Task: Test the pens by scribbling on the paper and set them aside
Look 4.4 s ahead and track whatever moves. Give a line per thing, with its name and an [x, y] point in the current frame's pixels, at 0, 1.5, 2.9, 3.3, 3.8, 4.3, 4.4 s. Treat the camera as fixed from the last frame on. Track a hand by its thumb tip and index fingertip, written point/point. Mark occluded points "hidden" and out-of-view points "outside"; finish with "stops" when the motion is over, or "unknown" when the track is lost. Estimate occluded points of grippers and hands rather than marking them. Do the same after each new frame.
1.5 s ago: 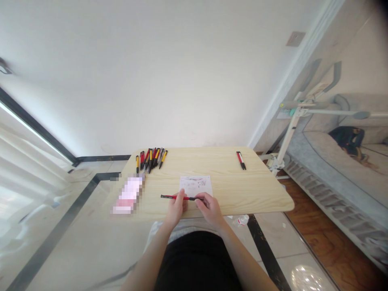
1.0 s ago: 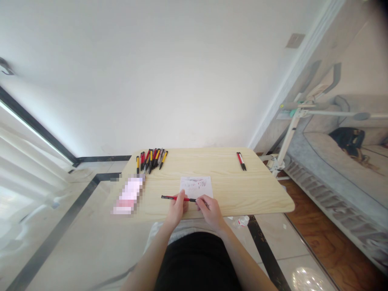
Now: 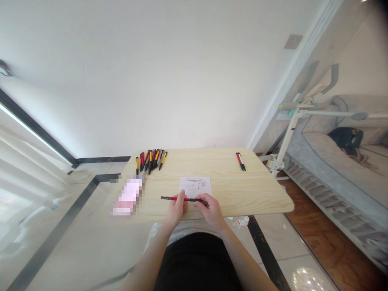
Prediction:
red retractable pen: [178, 199] [179, 200] [179, 199] [178, 199] [184, 199] [188, 196] [188, 195]
left hand: [184, 191]/[181, 205] [185, 192]/[183, 207] [184, 192]/[180, 206] [184, 192]/[180, 206] [189, 192]/[186, 205] [187, 208]/[180, 210] [182, 211]/[175, 211]

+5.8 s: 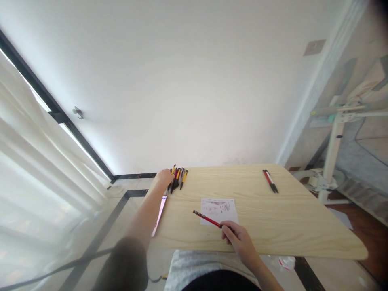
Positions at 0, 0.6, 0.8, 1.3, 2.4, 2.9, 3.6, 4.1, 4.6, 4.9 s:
yellow and black pen: [173, 171] [155, 192] [156, 204] [157, 209] stops
left hand: [173, 175]/[171, 175] [148, 198]/[148, 201] [149, 206]/[150, 209] [152, 209]/[155, 210] [152, 207]/[156, 205] [169, 214]/[169, 222] [212, 215]/[213, 229] [212, 215]/[212, 235] stops

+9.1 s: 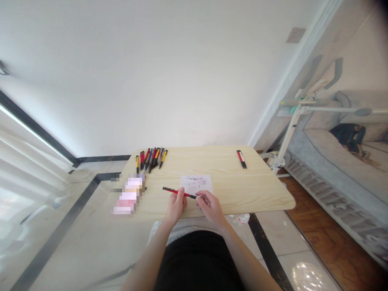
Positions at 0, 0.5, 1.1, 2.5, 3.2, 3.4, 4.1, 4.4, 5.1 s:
black pen grip section: [193, 196] [194, 197] [196, 195] [196, 192] [200, 192] [201, 191] [209, 189] [213, 188] [207, 182]
right hand: [198, 199]/[196, 197] [200, 197]/[198, 205] [201, 196]/[198, 196] [201, 193]/[198, 189] [206, 192]/[203, 188] [207, 192]/[205, 187] [216, 189]/[214, 185] [219, 188]/[218, 186] [210, 186]/[211, 187]

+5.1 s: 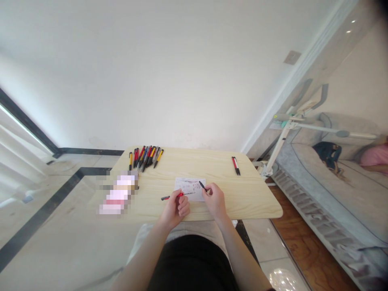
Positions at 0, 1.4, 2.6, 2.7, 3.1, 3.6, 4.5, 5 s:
left hand: [182, 190]/[179, 204] [181, 190]/[179, 204] [182, 190]/[179, 203] [182, 190]/[179, 203] [182, 191]/[180, 203] [184, 191]/[182, 204] [186, 194]/[187, 206] [188, 195]/[189, 204]
right hand: [205, 190]/[205, 191] [201, 192]/[203, 189] [202, 191]/[204, 192] [202, 191]/[205, 193] [203, 190]/[205, 193] [210, 187]/[208, 186] [199, 200]/[200, 197] [200, 200]/[201, 199]

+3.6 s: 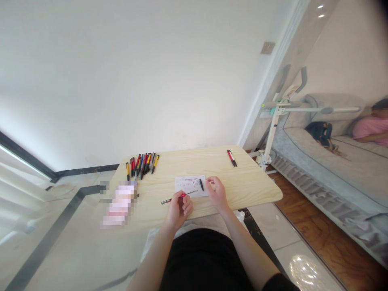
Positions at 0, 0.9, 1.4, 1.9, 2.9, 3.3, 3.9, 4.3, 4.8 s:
left hand: [183, 191]/[183, 203] [185, 193]/[187, 205] [187, 193]/[190, 202] [184, 193]/[188, 195] [183, 193]/[188, 197] stops
right hand: [208, 183]/[206, 182] [198, 196]/[200, 194] [199, 197]/[200, 196] [196, 199]/[197, 197] stops

